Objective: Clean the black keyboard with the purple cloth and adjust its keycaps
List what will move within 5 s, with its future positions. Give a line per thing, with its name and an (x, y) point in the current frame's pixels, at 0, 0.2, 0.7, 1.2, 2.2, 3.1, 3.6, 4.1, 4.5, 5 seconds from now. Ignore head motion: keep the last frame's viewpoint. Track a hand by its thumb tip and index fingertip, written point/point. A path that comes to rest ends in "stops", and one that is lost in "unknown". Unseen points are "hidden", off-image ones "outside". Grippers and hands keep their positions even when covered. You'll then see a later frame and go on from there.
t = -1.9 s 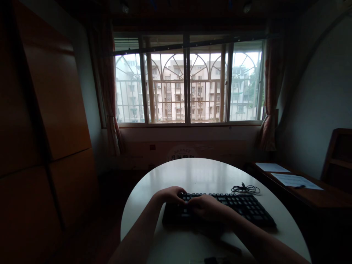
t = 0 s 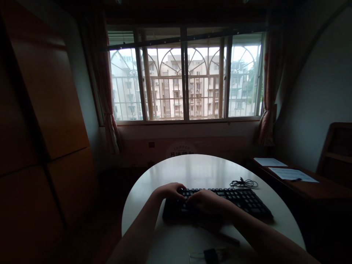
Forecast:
right hand: (194, 206)/(186, 204) (193, 205)/(186, 202) (195, 205)/(187, 204) (195, 205)/(188, 204) (197, 205)/(192, 207) (196, 206)/(193, 208) (196, 204)/(191, 206) stops

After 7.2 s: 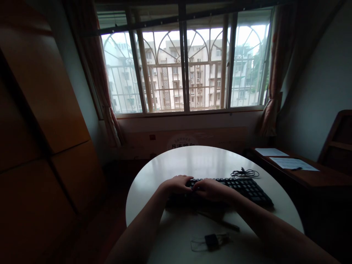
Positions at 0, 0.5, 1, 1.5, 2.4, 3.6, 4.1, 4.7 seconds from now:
right hand: (198, 193)/(192, 192) (201, 193)/(197, 194) (201, 194)/(196, 194) (200, 194)/(197, 195) (201, 194)/(198, 195) (202, 193)/(198, 196) stops

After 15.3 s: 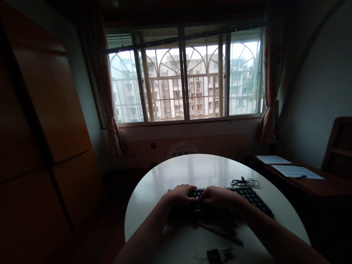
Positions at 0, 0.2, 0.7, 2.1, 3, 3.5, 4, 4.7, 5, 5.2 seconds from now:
right hand: (204, 202)/(201, 205) (204, 202)/(200, 203) (203, 203)/(198, 202) (205, 203)/(202, 207) (208, 203)/(203, 205) (210, 201)/(207, 205) (209, 202)/(207, 207) stops

